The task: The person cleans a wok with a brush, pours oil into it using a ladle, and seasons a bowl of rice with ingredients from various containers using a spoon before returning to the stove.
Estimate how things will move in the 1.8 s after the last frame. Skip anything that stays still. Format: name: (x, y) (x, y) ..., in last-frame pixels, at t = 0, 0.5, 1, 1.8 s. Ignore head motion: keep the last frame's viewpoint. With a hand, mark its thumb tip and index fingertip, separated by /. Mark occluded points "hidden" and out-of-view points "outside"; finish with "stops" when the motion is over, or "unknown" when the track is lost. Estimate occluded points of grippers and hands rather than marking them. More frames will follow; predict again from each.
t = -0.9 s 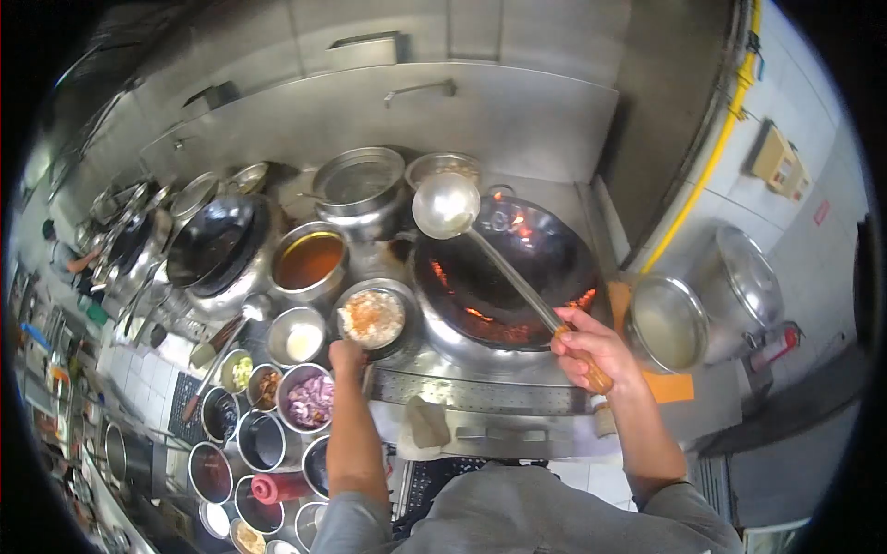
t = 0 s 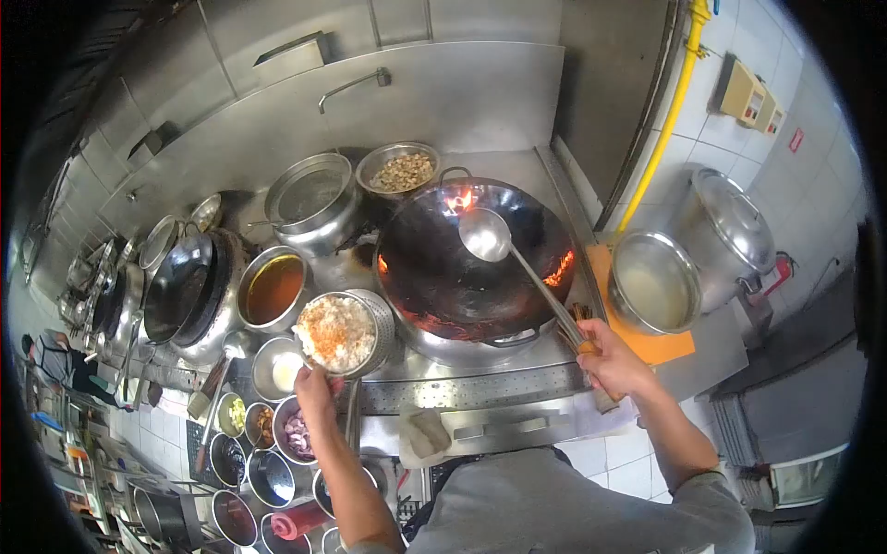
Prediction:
steel ladle with wooden handle: (532, 278) (488, 271) (327, 287) (530, 268)
steel bowl of seasoned rice: (335, 334) (353, 371) (333, 364) (449, 242)
left hand: (322, 366)/(325, 364) (338, 410)/(338, 407) (322, 403)/(323, 401) (430, 267)/(429, 265)
right hand: (578, 361)/(576, 328) (569, 343)/(555, 319) (424, 356)/(406, 318) (584, 378)/(583, 339)

